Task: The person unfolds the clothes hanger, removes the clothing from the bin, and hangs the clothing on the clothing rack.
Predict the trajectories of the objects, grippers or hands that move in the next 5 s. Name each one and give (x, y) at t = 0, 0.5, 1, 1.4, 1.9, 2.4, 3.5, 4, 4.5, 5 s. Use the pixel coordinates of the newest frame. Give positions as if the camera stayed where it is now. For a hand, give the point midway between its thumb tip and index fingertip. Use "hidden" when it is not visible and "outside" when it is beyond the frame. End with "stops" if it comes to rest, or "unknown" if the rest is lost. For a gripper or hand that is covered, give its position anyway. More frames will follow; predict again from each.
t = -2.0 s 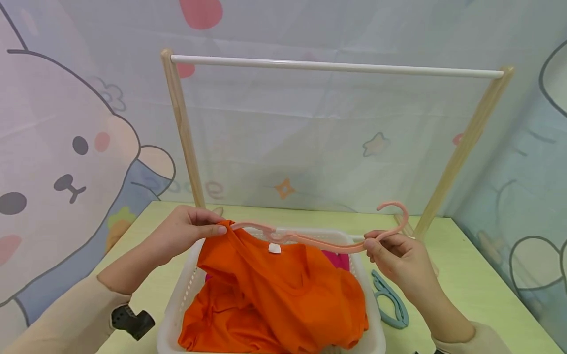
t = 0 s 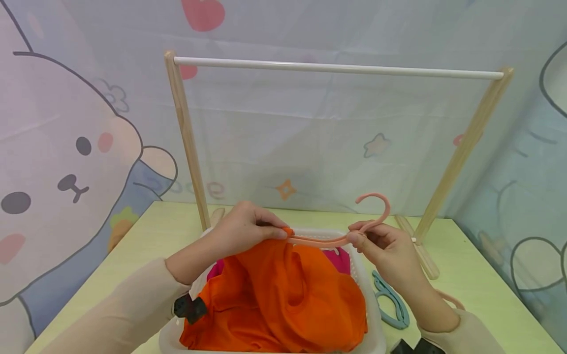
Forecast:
pink plastic hanger: (347, 238) (344, 236) (335, 233) (334, 231) (330, 227) (326, 223) (319, 177) (311, 165) (284, 162) (264, 180)
orange T-shirt: (279, 298) (281, 296) (283, 295) (283, 293) (281, 291) (280, 289) (279, 275) (277, 270) (272, 270) (272, 277)
left hand: (286, 231) (301, 231) (317, 233) (322, 230) (322, 232) (316, 228) (310, 189) (303, 179) (279, 177) (259, 192)
right hand: (343, 232) (338, 230) (330, 230) (328, 230) (322, 227) (326, 220) (328, 232) (338, 226) (347, 236) (361, 237)

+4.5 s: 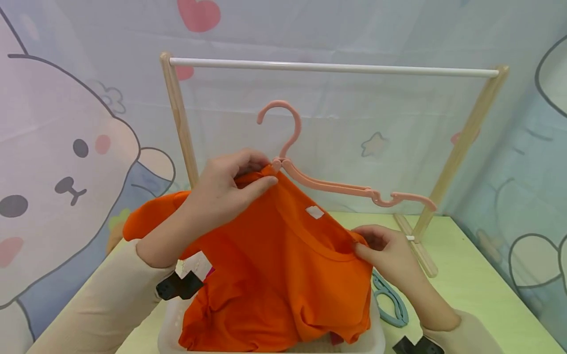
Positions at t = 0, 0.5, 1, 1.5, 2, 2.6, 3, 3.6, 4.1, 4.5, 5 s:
pink plastic hanger: (281, 162) (261, 181) (248, 198) (238, 201) (242, 205) (266, 202) (284, 202) (293, 199) (306, 205) (299, 199) (291, 194)
orange T-shirt: (270, 270) (270, 277) (270, 281) (267, 282) (269, 284) (275, 285) (281, 285) (284, 284) (287, 283) (285, 283) (284, 280)
left hand: (276, 178) (256, 193) (243, 209) (234, 213) (237, 215) (259, 211) (276, 211) (285, 209) (295, 216) (291, 208) (283, 203)
right hand: (345, 235) (359, 236) (372, 231) (378, 232) (382, 228) (359, 225) (341, 219) (334, 209) (329, 201) (325, 210) (323, 221)

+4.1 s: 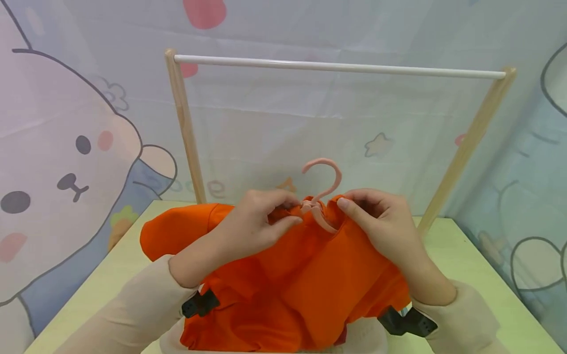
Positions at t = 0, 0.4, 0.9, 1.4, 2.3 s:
pink plastic hanger: (311, 206) (304, 199) (295, 194) (294, 194) hidden
left hand: (299, 217) (295, 208) (287, 203) (286, 205) unknown
right hand: (333, 202) (329, 211) (327, 222) (328, 227) unknown

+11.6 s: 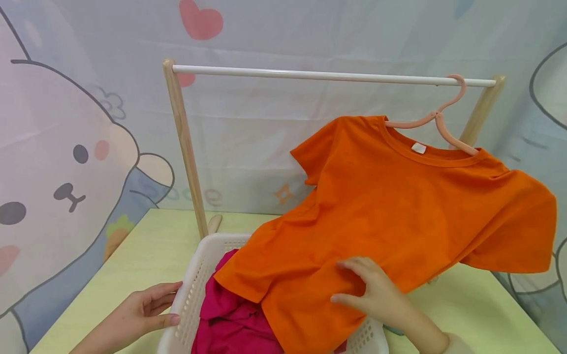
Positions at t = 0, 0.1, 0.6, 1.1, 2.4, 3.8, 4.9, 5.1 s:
orange T-shirt: (374, 228) (374, 228) (374, 228) (378, 226) (420, 202) (415, 211) stops
right hand: (328, 274) (327, 280) (333, 287) (342, 265) (426, 208) (415, 237) (347, 235) (342, 240)

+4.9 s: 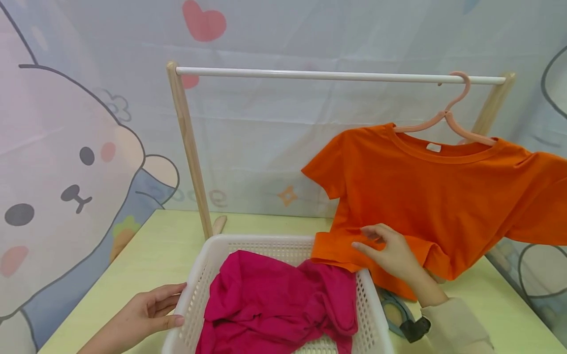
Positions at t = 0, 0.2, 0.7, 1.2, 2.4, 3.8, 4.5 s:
right hand: (351, 235) (346, 240) (344, 241) (349, 238) (368, 207) (383, 251) (389, 281)

